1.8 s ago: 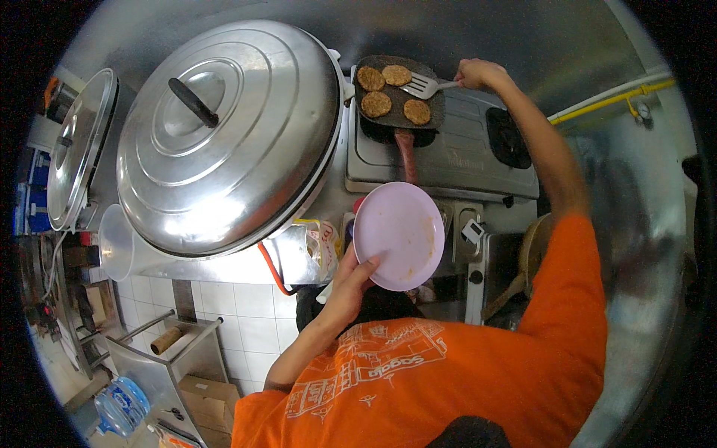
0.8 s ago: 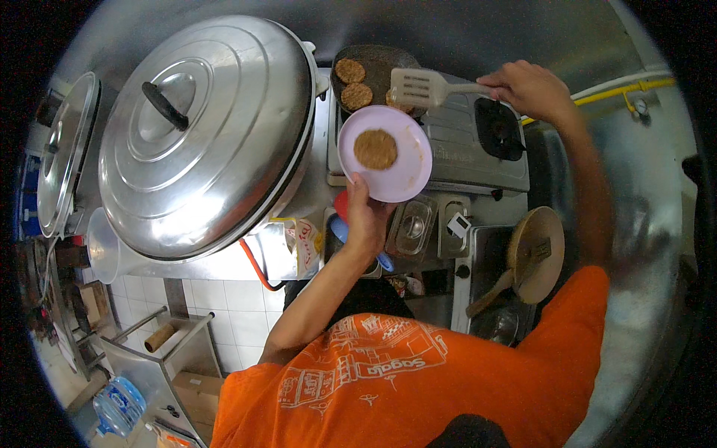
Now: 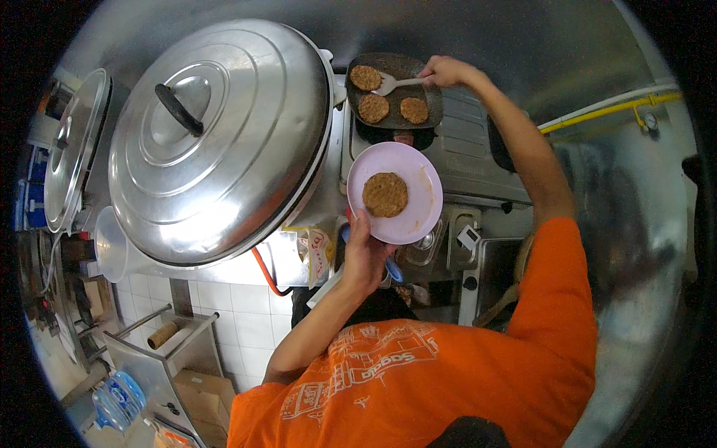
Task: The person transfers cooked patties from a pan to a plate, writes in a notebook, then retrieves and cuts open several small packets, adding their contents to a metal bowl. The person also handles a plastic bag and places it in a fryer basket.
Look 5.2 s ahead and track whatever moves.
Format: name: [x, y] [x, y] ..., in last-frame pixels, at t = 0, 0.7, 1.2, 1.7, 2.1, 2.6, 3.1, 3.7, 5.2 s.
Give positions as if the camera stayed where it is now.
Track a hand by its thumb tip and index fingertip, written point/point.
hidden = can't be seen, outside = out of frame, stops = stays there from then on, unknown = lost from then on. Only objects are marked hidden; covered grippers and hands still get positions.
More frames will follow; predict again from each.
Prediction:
pink plastic plate: [394, 193] [394, 174] [410, 220] [406, 213] [394, 173] [386, 185] [390, 178] [400, 280] [125, 332]
grey slotted spatula: [397, 83] [451, 89] [426, 75] [424, 96] [442, 108] [401, 105] [435, 95] [416, 92] hidden
round browned patty: [385, 194] [384, 181] [397, 224] [394, 219] [383, 180] [376, 194] [378, 189] [380, 287] [126, 344]
round browned patty: [365, 77] [404, 160] [424, 209] [418, 201] [404, 162] [401, 171] [412, 160] [431, 265] hidden
round browned patty: [413, 110] [413, 110] [390, 91] [391, 90] [400, 133] [379, 162] hidden hidden hidden
round browned patty: [373, 108] [373, 108] [373, 108] [373, 108] [373, 108] [368, 108] [387, 161] [403, 263] [110, 329]
left hand: [358, 210]/[374, 196] [360, 189]/[379, 177] [373, 231]/[390, 221] [371, 227]/[389, 215] [363, 188]/[383, 178] [355, 201]/[371, 190] [358, 195]/[377, 184] [353, 291]/[378, 275] [122, 355]/[129, 333]
right hand: [426, 83]/[420, 78] [494, 85]/[485, 78] [459, 68]/[456, 64] [455, 97]/[449, 92] [499, 107]/[488, 96] [432, 96]/[424, 91] [496, 107]/[479, 89] [446, 192]/[448, 190] [138, 323]/[142, 314]

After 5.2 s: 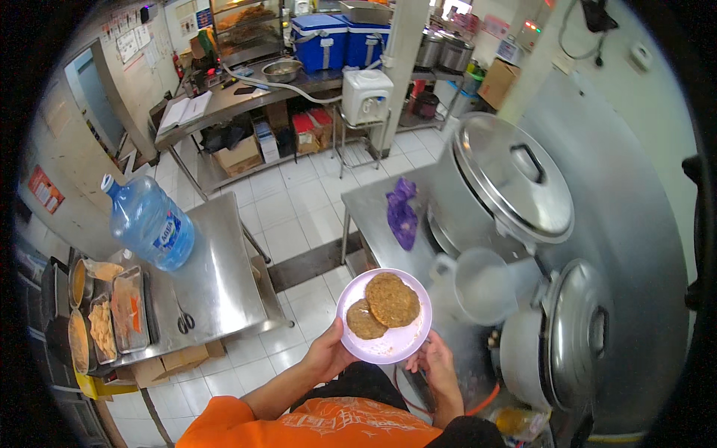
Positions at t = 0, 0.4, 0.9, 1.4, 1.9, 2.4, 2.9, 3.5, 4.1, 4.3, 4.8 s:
pink plastic plate: [384, 316] [304, 183] [295, 79] [327, 27] [319, 20] [319, 20] [319, 20] [319, 20] [319, 20] [319, 20] hidden
round browned patty: [365, 319] [292, 188] [288, 83] hidden hidden hidden hidden hidden hidden hidden hidden
round browned patty: [392, 299] [304, 165] [296, 69] [328, 25] [306, 17] hidden hidden hidden hidden hidden hidden
open lined notebook: [185, 111] [185, 111] [185, 111] [185, 111] [185, 111] [186, 114] [192, 126] [193, 112] stops
thin red-brown pen: hidden hidden [194, 107] [194, 107] [194, 107] [197, 109] [220, 83] [209, 105] [204, 87] [202, 81] [203, 112]
left hand: [338, 313]/[365, 310] [269, 188]/[291, 188] [268, 123]/[275, 129] [243, 159]/[245, 167] [191, 121]/[188, 120] [197, 118]/[192, 116] [154, 138]/[156, 142] [178, 115]/[176, 116] [190, 109]/[193, 108] [201, 112]/[205, 109] [190, 127]/[194, 120]
right hand: [426, 341]/[415, 330] [332, 190]/[328, 190] [311, 80]/[310, 83] [336, 29]/[335, 32] [311, 25]/[315, 22] [200, 109]/[200, 109] [222, 85]/[224, 85] [205, 113]/[214, 104] [182, 93]/[184, 94] [203, 83]/[205, 88] [199, 117]/[202, 118]

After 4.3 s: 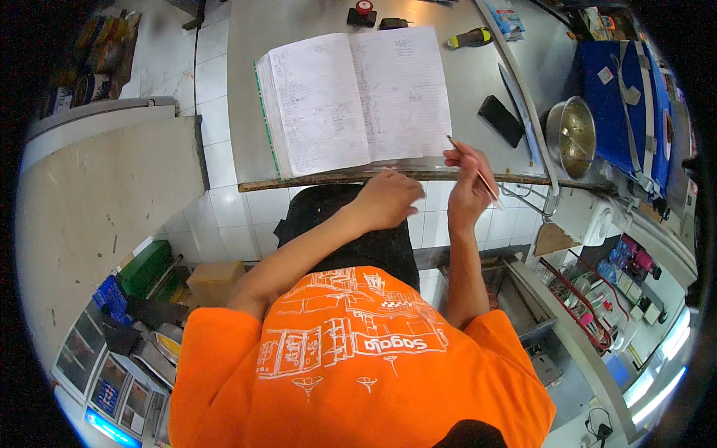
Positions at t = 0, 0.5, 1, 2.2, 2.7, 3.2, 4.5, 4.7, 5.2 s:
thin red-brown pen: [474, 171] [399, 151] [392, 153] [395, 151] [397, 151] [394, 152] [398, 146] [397, 144] [392, 150]
left hand: [412, 210]/[421, 191] [356, 181]/[367, 158] [360, 185]/[366, 160] [361, 184]/[370, 156] [362, 184]/[370, 156] [362, 184]/[369, 158] [361, 183]/[371, 157] [360, 185]/[369, 157] [360, 185]/[366, 161]
right hand: [465, 160]/[454, 144] [381, 146]/[386, 149] [376, 144]/[383, 148] [378, 143]/[386, 147] [379, 143]/[387, 147] [376, 144]/[385, 149] [384, 138]/[390, 145] [383, 138]/[389, 145] [375, 143]/[384, 148]

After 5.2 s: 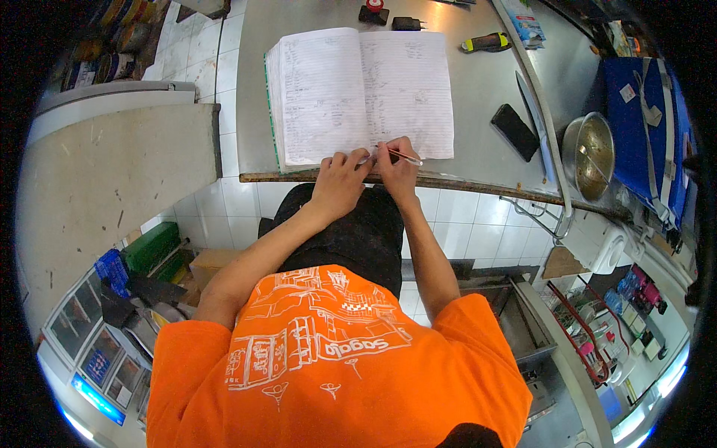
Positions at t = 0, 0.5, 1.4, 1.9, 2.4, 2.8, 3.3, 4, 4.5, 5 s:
thin red-brown pen: [399, 153] [441, 138] [454, 110] [454, 111] [484, 124] [468, 120] [477, 129] stops
left hand: [360, 186]/[369, 162] [361, 185]/[373, 158] [360, 185]/[373, 158] [360, 184]/[373, 158] [361, 185]/[374, 158] [365, 188]/[376, 164] [388, 234]/[376, 227] [421, 224]/[412, 210] [452, 212]/[450, 212] [503, 46]/[499, 42]
right hand: [380, 144]/[388, 150] [418, 120]/[420, 130] [436, 95]/[441, 105] [436, 96]/[441, 106] [474, 118]/[479, 129] [469, 137]/[476, 140] [415, 259]/[419, 263] [439, 302]/[438, 298] [440, 267]/[437, 263] [463, 244]/[466, 242]

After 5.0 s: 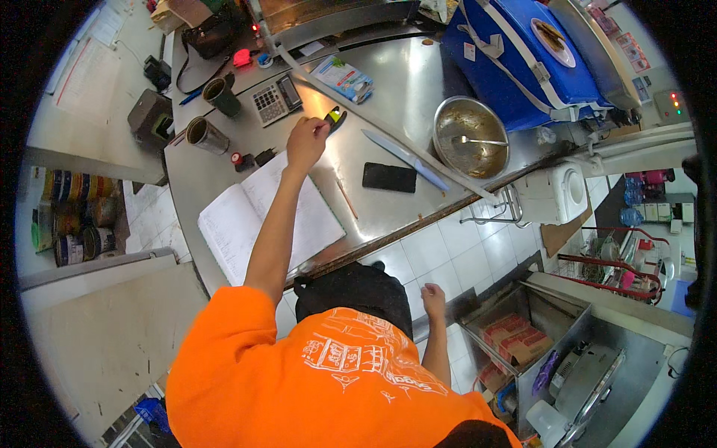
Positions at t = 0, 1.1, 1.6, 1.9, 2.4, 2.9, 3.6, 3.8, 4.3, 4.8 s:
blue and white glove packet: [342, 80] [348, 74] [375, 131] [362, 148] [336, 148] [324, 146] [337, 150] [337, 154] [317, 166] [337, 133]
clear plastic glove: hidden hidden hidden hidden hidden hidden [336, 178] [338, 201] [338, 212] [333, 206]
left hand: [327, 126]/[325, 124] [344, 80]/[342, 79] [368, 134]/[368, 129] [364, 170]/[362, 168] [346, 179]/[340, 174] [336, 179]/[334, 171] [322, 183]/[324, 181] [332, 211]/[337, 212] [322, 209]/[316, 213] [321, 233]/[313, 235]
right hand: [423, 287]/[426, 284] [435, 195]/[433, 190] [381, 135]/[374, 140] [367, 153]/[363, 152] [354, 144]/[349, 146] [342, 147]/[344, 144] [352, 149]/[351, 150] [353, 149]/[350, 152] [335, 156]/[339, 157] [349, 148]/[357, 131]

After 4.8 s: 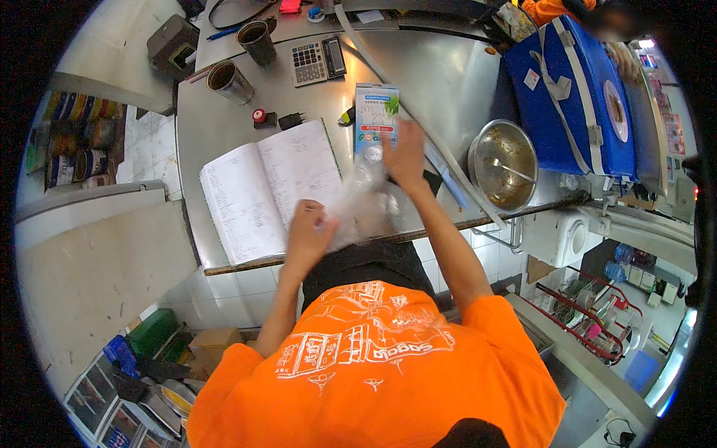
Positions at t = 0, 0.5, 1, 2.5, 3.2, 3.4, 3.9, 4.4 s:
clear plastic glove: [354, 197] [287, 150] [325, 146] [492, 393] [442, 447] outside outside outside
left hand: [335, 223]/[325, 222] [284, 167]/[289, 161] [290, 158]/[305, 145] [512, 380]/[512, 377] outside outside outside outside
right hand: [384, 138]/[398, 123] [364, 160]/[369, 147] [376, 157]/[373, 152] [492, 405]/[492, 405] outside outside outside outside

